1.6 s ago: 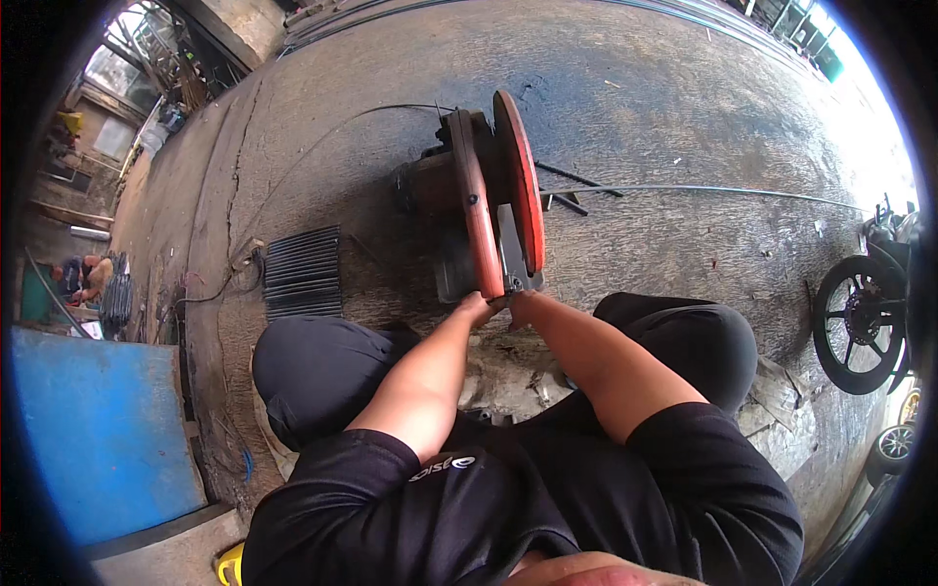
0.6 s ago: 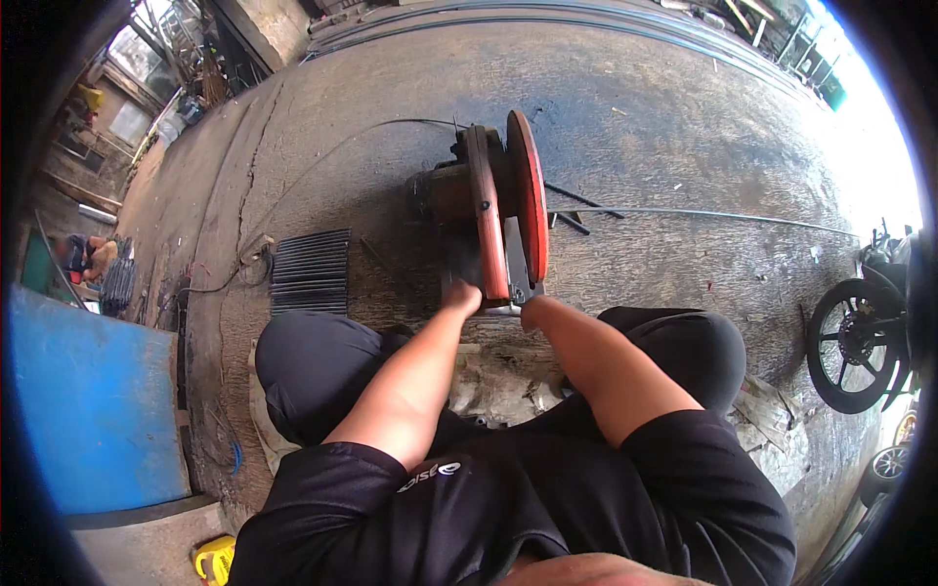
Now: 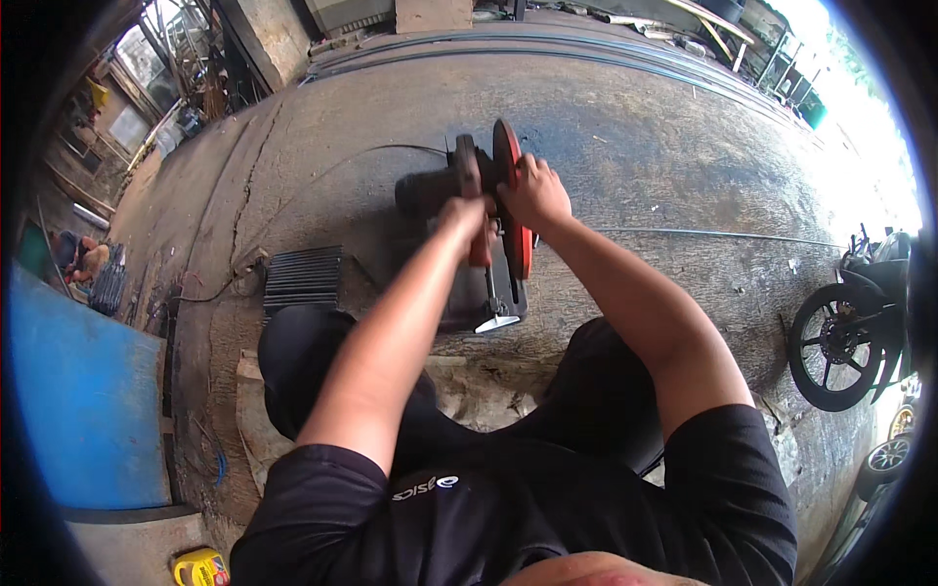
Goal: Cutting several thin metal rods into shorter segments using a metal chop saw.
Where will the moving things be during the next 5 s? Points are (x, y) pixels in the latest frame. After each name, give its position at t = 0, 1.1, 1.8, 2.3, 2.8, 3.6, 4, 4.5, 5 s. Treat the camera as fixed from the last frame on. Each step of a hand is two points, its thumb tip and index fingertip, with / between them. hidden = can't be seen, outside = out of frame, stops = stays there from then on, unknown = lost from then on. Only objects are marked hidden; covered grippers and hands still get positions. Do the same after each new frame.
red chop saw cutting head: (485, 188) (474, 164) (475, 168) (476, 173) (476, 176) (478, 183) (481, 184) (485, 182) (487, 196)
left hand: (492, 201)/(489, 209) (463, 138)/(453, 143) (471, 148)/(436, 146) (479, 155)/(434, 147) (474, 164)/(431, 153) (479, 179)/(437, 167) (484, 180)/(439, 169) (485, 179)/(444, 164) (489, 214)/(450, 197)
right hand: (503, 189)/(520, 170) (497, 136)/(516, 123) (496, 142)/(513, 131) (495, 149)/(514, 135) (495, 155)/(515, 140) (498, 170)/(516, 150) (501, 170)/(519, 151) (507, 169)/(522, 145) (511, 198)/(529, 169)

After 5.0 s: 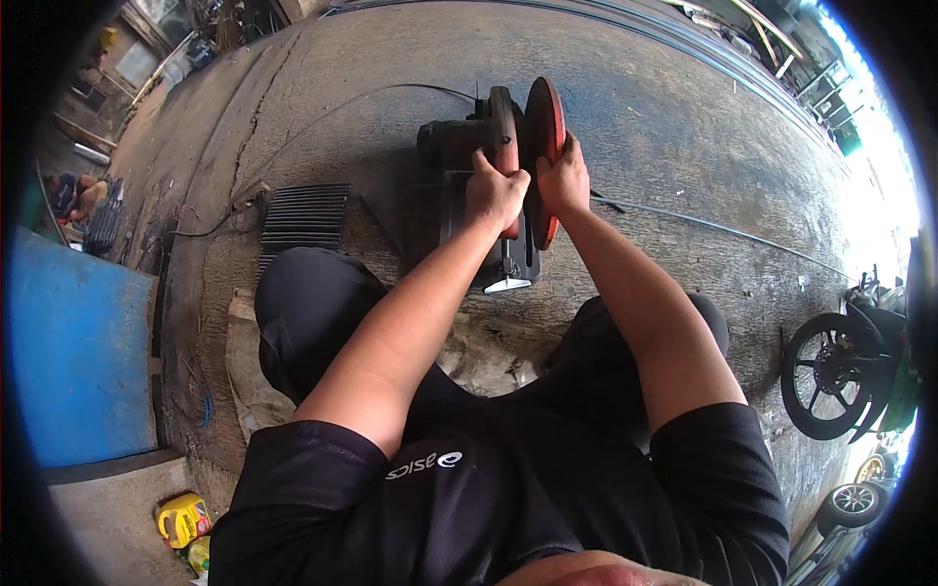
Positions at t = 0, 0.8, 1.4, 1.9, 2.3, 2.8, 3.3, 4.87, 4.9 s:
left hand: (520, 172)/(479, 148) (518, 211)/(487, 184) (520, 217)/(490, 190) stops
right hand: (544, 158)/(567, 131) (541, 189)/(563, 164) (539, 191)/(561, 175) (532, 150)/(561, 152) (541, 158)/(558, 156) stops

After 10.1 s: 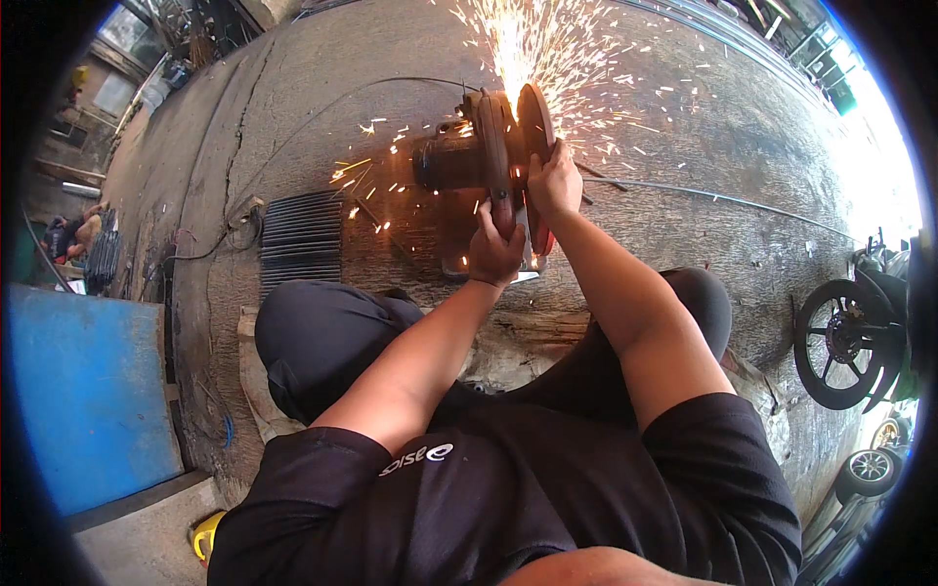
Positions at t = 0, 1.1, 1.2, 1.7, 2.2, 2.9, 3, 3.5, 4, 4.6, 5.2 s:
red chop saw cutting head: (506, 158) (505, 163) (505, 163) (506, 162) (506, 162) (505, 162) (505, 163) (504, 163) (508, 164) (509, 141) (501, 62)
left hand: (521, 225)/(491, 199) (517, 238)/(488, 208) (518, 236)/(489, 208) (517, 235)/(491, 209) (518, 235)/(491, 209) (519, 235)/(493, 210) (519, 236)/(493, 210) (520, 235)/(491, 209) (521, 237)/(492, 209) (522, 187)/(497, 176) (471, 3)/(470, 9)

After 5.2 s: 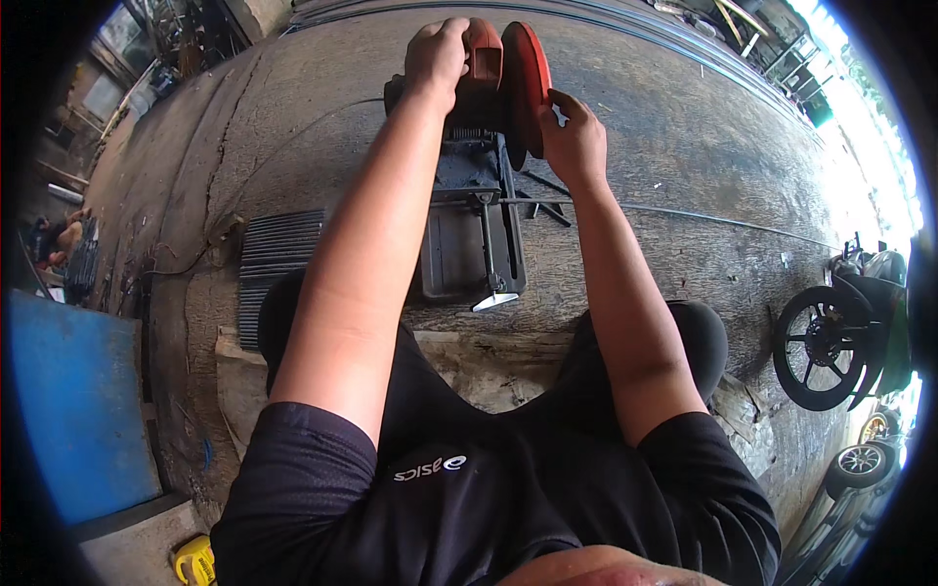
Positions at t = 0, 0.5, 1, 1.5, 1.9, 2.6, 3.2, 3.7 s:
left hand: (463, 25)/(461, 31) (460, 257)/(454, 270) (477, 311)/(473, 310) (472, 317)/(469, 316) (451, 277)/(454, 284) (475, 282)/(470, 284) (457, 302)/(453, 295) (478, 281)/(469, 287)
right hand: (547, 106)/(552, 93) (477, 282)/(483, 281) (496, 327)/(515, 316) (512, 322)/(513, 321) (511, 322)/(490, 322) (540, 328)/(523, 328) (540, 320)/(543, 319) (523, 341)/(523, 344)

